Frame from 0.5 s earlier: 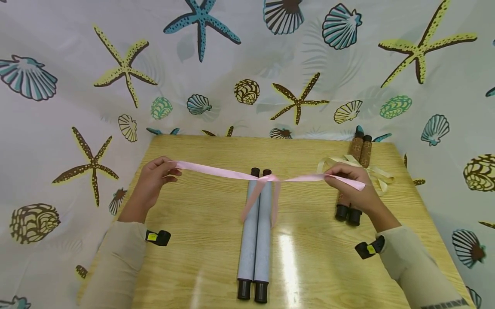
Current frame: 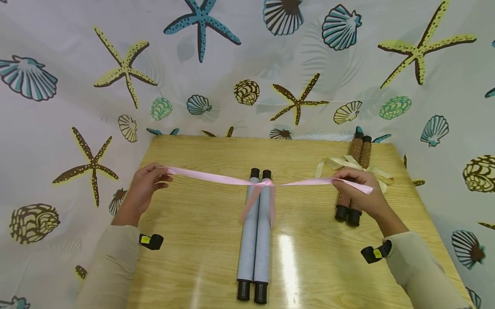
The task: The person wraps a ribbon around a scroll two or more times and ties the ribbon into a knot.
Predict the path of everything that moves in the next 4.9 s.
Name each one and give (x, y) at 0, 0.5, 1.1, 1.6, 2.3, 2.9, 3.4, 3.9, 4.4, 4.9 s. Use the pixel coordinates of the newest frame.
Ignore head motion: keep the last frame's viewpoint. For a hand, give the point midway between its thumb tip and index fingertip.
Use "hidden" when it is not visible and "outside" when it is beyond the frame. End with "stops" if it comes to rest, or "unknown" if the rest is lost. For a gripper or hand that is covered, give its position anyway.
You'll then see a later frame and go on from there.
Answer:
pink ribbon: (264, 184) (262, 190) (258, 200) (258, 210) (259, 216) stops
left hand: (173, 169) (167, 174) (162, 176) (156, 176) (145, 181) (138, 190) (136, 195) (142, 205) (199, 201) (232, 211)
right hand: (329, 180) (337, 184) (350, 191) (362, 197) (371, 207) (371, 218) (369, 225) (369, 228) (352, 216) (296, 220)

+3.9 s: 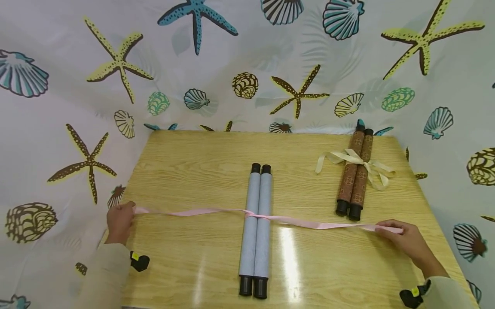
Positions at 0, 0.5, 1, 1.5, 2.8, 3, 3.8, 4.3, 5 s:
left hand: (141, 202) (199, 197) (231, 207) (227, 208) (239, 203) (239, 204) (241, 206) (241, 206) (244, 196)
right hand: (370, 223) (353, 211) (296, 215) (293, 219) (343, 213) unknown

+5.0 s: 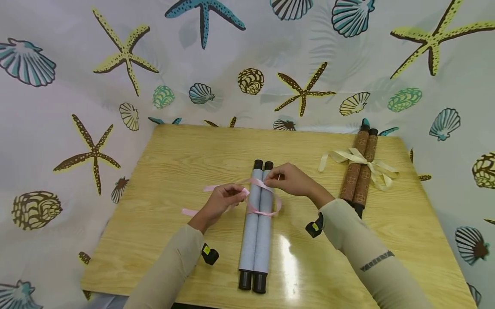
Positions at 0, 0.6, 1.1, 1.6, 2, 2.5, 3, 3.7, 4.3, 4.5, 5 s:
pink ribbon: (260, 212) (260, 211) (258, 202) (257, 199) (257, 201) (257, 210) (259, 211) (259, 213) stops
left hand: (247, 192) (251, 188) (255, 178) (235, 186) (223, 201) (245, 234) (279, 239) unknown
right hand: (265, 183) (258, 190) (262, 192) (266, 191) (268, 189) (268, 186) (266, 184) (263, 189) (261, 191) (262, 191) (262, 206)

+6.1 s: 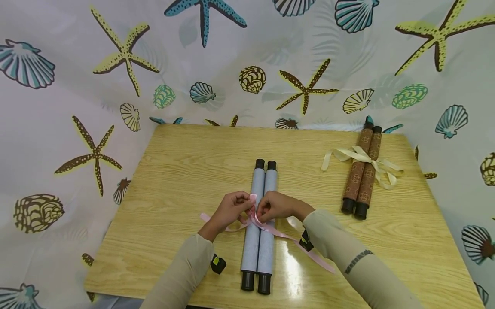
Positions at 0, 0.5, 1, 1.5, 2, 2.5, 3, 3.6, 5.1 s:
pink ribbon: (258, 219) (258, 217) (263, 211) stops
left hand: (256, 200) (254, 200) (248, 200) (246, 200) (244, 200) (240, 196) stops
right hand: (261, 217) (266, 215) (277, 207) (286, 207) (292, 208) (297, 208) (300, 209) (300, 210) (300, 213)

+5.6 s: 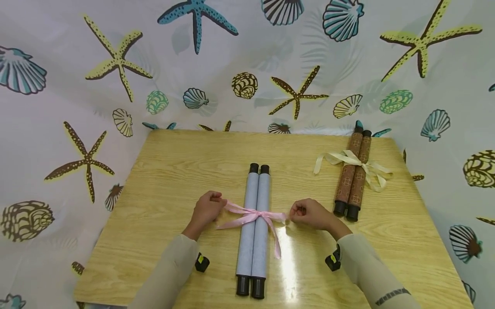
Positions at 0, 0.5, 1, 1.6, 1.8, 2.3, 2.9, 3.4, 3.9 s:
pink ribbon: (258, 215) (257, 214) (257, 214) (261, 210) (266, 205) (294, 185) (326, 164) stops
light blue scroll with black ends: (254, 227) (254, 227) (254, 227) (258, 223) (264, 217) (293, 197) (324, 174) stops
left hand: (228, 198) (237, 238) (246, 245) (250, 243) (255, 237) (281, 214) (311, 188) (315, 187) (315, 188)
right hand: (290, 217) (274, 248) (266, 247) (269, 242) (274, 237) (299, 214) (328, 192) (332, 191) (333, 191)

